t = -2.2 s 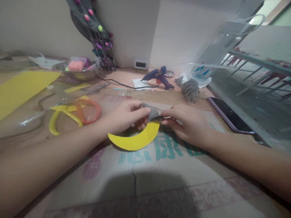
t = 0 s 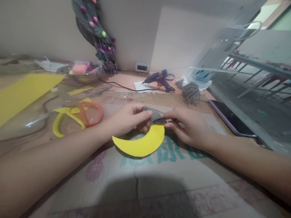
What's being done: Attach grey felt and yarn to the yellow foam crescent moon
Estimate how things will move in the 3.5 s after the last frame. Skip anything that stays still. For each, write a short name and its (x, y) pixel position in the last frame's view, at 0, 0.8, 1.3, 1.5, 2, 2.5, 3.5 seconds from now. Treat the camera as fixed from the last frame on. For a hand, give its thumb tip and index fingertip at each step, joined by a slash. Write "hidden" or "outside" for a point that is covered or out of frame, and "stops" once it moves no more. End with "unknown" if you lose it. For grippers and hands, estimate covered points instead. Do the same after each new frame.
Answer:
yellow crescent moon with grey tip: (150, 142) (148, 141) (150, 140) (152, 137) (154, 136) (153, 136) (156, 138)
small metal thread snips: (165, 121) (163, 123) (168, 117) (173, 118) stops
left hand: (153, 114)/(150, 124) (153, 115)/(150, 123) (153, 113)/(150, 122) (153, 111)/(150, 119) (158, 119)/(151, 126) (154, 119)/(150, 127) (159, 126)/(155, 128)
right hand: (166, 124)/(163, 120) (165, 124)/(162, 121) (169, 121)/(166, 116) (165, 123)/(167, 118) (163, 121)/(166, 128) stops

